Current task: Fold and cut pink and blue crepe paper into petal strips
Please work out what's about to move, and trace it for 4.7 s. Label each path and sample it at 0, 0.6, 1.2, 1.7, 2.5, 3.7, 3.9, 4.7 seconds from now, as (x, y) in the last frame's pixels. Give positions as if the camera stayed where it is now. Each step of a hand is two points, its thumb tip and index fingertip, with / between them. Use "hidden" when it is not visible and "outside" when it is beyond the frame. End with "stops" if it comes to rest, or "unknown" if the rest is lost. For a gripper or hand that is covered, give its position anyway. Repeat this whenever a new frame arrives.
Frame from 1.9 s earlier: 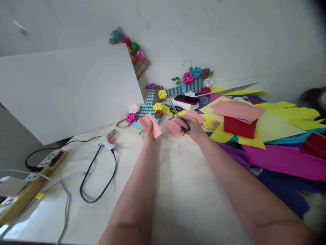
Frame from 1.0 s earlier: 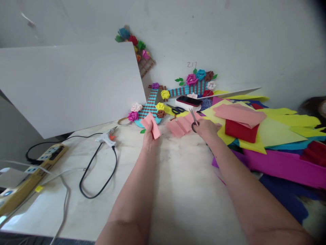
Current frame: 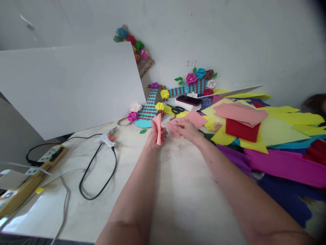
left hand: (152, 120)/(158, 131) (156, 121)/(162, 132) (156, 122)/(166, 129) (158, 122)/(166, 128) (161, 124)/(159, 135) stops
right hand: (175, 126)/(175, 130) (166, 130)/(165, 131) (164, 136)/(164, 137) (163, 135)/(167, 137) (161, 137)/(159, 136) (159, 135)/(161, 138) (160, 132)/(162, 138) (161, 138)/(162, 138)

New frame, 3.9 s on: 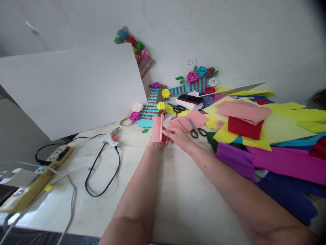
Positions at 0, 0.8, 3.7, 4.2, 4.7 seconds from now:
folded pink crepe paper: (158, 129) (159, 129) (160, 127) (164, 127) (165, 126)
right hand: (162, 131)/(163, 137) (163, 137)/(163, 137) (167, 132)/(167, 135) (170, 124)/(167, 130) (170, 130)/(174, 132)

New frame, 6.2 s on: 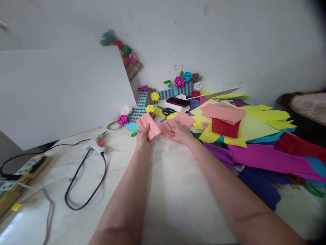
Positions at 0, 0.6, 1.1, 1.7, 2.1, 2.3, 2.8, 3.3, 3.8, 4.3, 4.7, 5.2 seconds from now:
folded pink crepe paper: (149, 127) (146, 126) (155, 129) (149, 131) (145, 133) (143, 133) (145, 134) (146, 135) (146, 136) (147, 135) (148, 135) (147, 137)
black-handled scissors: (183, 132) (183, 132) (183, 132) (183, 132) (181, 129) (181, 127) (182, 128) (198, 138) stops
long pink crepe paper strip: (176, 123) (176, 123) (176, 123) (176, 123) (172, 126) (172, 127) (171, 129) (171, 129) (169, 128) (171, 119) (175, 129) (171, 134)
left hand: (150, 124)/(149, 124) (146, 123)/(147, 123) (156, 128)/(156, 126) (150, 129)/(150, 128) (147, 130)/(147, 129) (147, 132)/(146, 130) (149, 134)/(147, 133) (150, 135)/(148, 133) (151, 135)/(148, 133) (151, 136)/(149, 134) (152, 136)/(149, 134) (150, 139)/(147, 137)
right hand: (169, 135)/(171, 134) (171, 131)/(171, 131) (162, 138)/(161, 137) (163, 136)/(161, 136) (178, 128)/(177, 127) (179, 131)/(182, 129) (178, 133)/(182, 127) (178, 127)/(184, 123) (186, 125)/(186, 125) (188, 115)/(186, 118) (197, 126)/(199, 124) (182, 123)/(183, 122)

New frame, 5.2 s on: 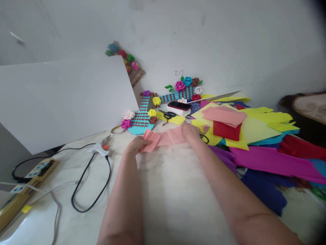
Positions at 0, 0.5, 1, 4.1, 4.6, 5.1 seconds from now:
folded pink crepe paper: (150, 141) (140, 133) (160, 132) (158, 135) (160, 138) (160, 139)
long pink crepe paper strip: (173, 137) (168, 139) (183, 133) stops
left hand: (153, 142)/(150, 141) (144, 132)/(140, 133) (163, 131)/(162, 130) (141, 126)/(155, 133) (155, 134)/(154, 137) (155, 135)/(154, 137)
right hand: (184, 127)/(184, 125) (180, 131)/(182, 131) (161, 130)/(159, 134) (162, 134)/(161, 135) (164, 137)/(163, 136) (164, 139)/(164, 139)

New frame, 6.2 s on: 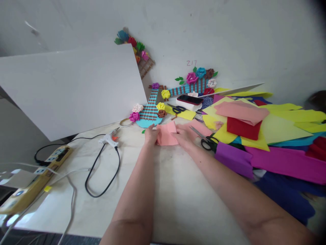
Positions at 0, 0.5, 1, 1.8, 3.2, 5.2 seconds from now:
folded pink crepe paper: (167, 134) (168, 134) (167, 134) (162, 134) (162, 134) (158, 136)
left hand: (160, 130)/(155, 125) (162, 130)/(158, 125) (160, 131)/(155, 125) (154, 130)/(154, 125) (153, 131)/(155, 129) (176, 129)/(170, 125)

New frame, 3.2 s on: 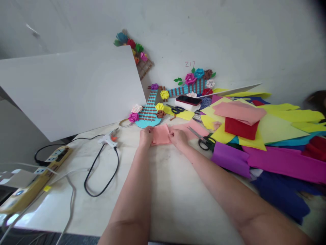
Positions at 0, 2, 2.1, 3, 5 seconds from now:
left hand: (152, 132)/(154, 129) (174, 129)/(168, 126) (170, 129)/(164, 126) (166, 139)/(165, 133) (172, 139)/(168, 132)

